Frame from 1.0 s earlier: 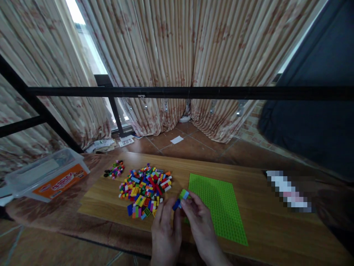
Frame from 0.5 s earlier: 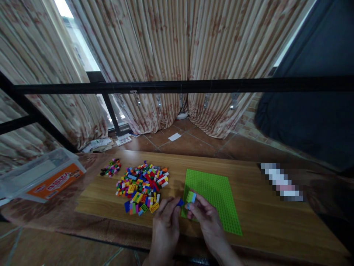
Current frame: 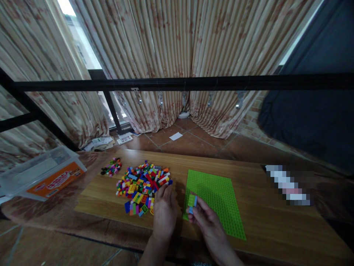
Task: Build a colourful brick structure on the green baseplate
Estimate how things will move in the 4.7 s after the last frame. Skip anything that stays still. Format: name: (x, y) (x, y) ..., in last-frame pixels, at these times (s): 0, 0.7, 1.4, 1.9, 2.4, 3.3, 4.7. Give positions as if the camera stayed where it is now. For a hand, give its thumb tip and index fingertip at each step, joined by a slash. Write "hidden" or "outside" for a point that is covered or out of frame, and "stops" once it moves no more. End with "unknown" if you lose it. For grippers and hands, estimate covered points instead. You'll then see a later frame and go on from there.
dark blue narrow brick: (170, 183) (175, 182) (175, 182) (175, 182) (168, 189) hidden hidden
light blue long brick: (195, 202) (197, 211) (182, 195) (168, 193) (165, 200) hidden hidden
lime green brick: (191, 200) hidden hidden (161, 203) (160, 215) stops
left hand: (171, 192)/(174, 186) (193, 205)/(196, 217) (171, 195)/(171, 194) (161, 204)/(164, 192) (149, 216)/(142, 199) (135, 213)/(135, 196) (150, 192)/(155, 189)
right hand: (194, 207)/(191, 195) (198, 217)/(190, 205) (184, 199)/(182, 191) (179, 188)/(176, 179) (173, 188)/(168, 185) (155, 189)/(153, 181) (157, 194)/(156, 186)

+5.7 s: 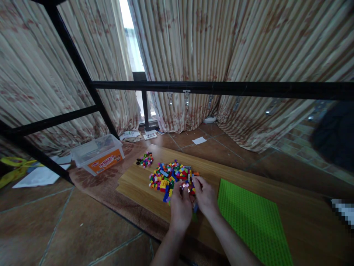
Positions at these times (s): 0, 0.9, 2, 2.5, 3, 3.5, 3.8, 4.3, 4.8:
dark blue square brick: hidden hidden hidden hidden hidden (181, 196) (192, 207) (189, 185) (192, 180)
left hand: (187, 185)/(187, 184) (200, 196)/(201, 192) (164, 203)/(166, 191) (163, 202)/(166, 191) (163, 201)/(166, 190) (179, 191)/(182, 197) (186, 198)/(189, 209) (187, 181)/(187, 186) (190, 180)/(187, 183)
right hand: (195, 179)/(190, 180) (200, 186)/(195, 186) (179, 183)/(175, 179) (178, 182)/(175, 180) (173, 183)/(172, 176) (180, 202)/(175, 190) (189, 214)/(185, 200) (186, 192)/(185, 180) (192, 185)/(190, 175)

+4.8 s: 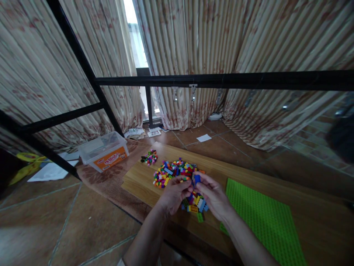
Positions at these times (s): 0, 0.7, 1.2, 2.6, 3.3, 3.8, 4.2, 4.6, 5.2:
dark blue square brick: (197, 180) (219, 191) (220, 204) (214, 222) (207, 192) (203, 184) (207, 184) (215, 196) hidden
left hand: (196, 179)/(192, 182) (179, 177)/(183, 171) (168, 182)/(171, 179) (188, 215)/(187, 207) (191, 191)/(190, 188) (194, 176)/(195, 180) (189, 179)/(189, 177) (181, 190)/(182, 184) (185, 211)/(189, 215)
right hand: (197, 184)/(195, 174) (219, 194)/(216, 185) (221, 206)/(217, 195) (197, 214)/(198, 214) (195, 183)/(192, 182) (193, 176)/(189, 177) (197, 177)/(194, 176) (204, 189)/(200, 187) (200, 214)/(191, 203)

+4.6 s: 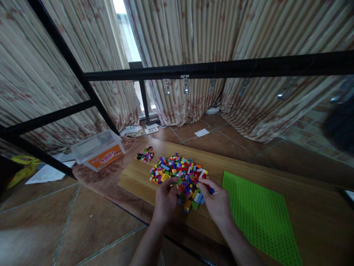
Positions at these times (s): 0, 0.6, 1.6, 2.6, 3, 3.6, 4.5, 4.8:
dark blue square brick: (211, 190) hidden (204, 215) (209, 203) (204, 189) (210, 205) (208, 206) (206, 200)
yellow brick: hidden (188, 201) (187, 204) (195, 194) (190, 183) stops
left hand: (178, 185)/(178, 180) (182, 206)/(186, 209) (184, 202)/(188, 201) (184, 197)/(182, 196) (174, 182)/(179, 174) (163, 179)/(164, 175) (166, 176)/(165, 173) (171, 179)/(171, 177)
right hand: (200, 184)/(197, 182) (196, 207)/(188, 198) (190, 207)/(187, 199) (195, 196)/(194, 192) (196, 185)/(193, 180) (200, 197)/(195, 194) (197, 197)/(192, 195) (195, 193)/(192, 188)

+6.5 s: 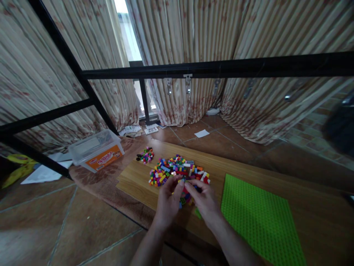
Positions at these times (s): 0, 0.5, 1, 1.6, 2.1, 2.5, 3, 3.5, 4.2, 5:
white long brick: hidden hidden hidden hidden hidden hidden hidden hidden (202, 178) (205, 196)
left hand: (185, 182)/(185, 178) (187, 187)/(190, 190) (187, 186)/(189, 187) (191, 191)/(193, 193) (197, 195)/(194, 193) (196, 197)/(193, 194) (184, 178)/(184, 170) (185, 183)/(185, 169) (183, 187)/(185, 176) (205, 195)/(204, 184)

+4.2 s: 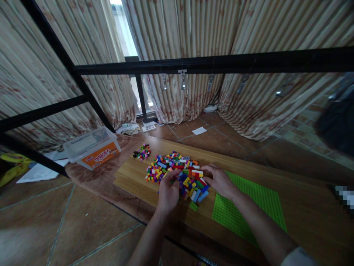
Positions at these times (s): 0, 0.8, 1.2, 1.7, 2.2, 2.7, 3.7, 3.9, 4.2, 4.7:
white long brick: (198, 173) (199, 189) (200, 185) (201, 180) (206, 190) (202, 192) (199, 175) (193, 172) (193, 172) hidden
small orange brick: hidden (193, 185) (198, 187) (194, 190) (191, 193) hidden hidden hidden hidden hidden
left hand: (179, 182)/(181, 172) (199, 189)/(199, 178) (202, 192)/(200, 181) (194, 181)/(199, 185) (188, 183)/(193, 192) (209, 197)/(212, 206) (170, 168)/(174, 168) unknown
right hand: (205, 177)/(199, 172) (202, 188)/(198, 180) (202, 185)/(197, 182) (199, 185)/(195, 181) (206, 182)/(200, 182) (205, 185)/(199, 187) (200, 165)/(198, 172) (202, 166)/(198, 171) (200, 162)/(195, 160) (195, 165)/(187, 163)

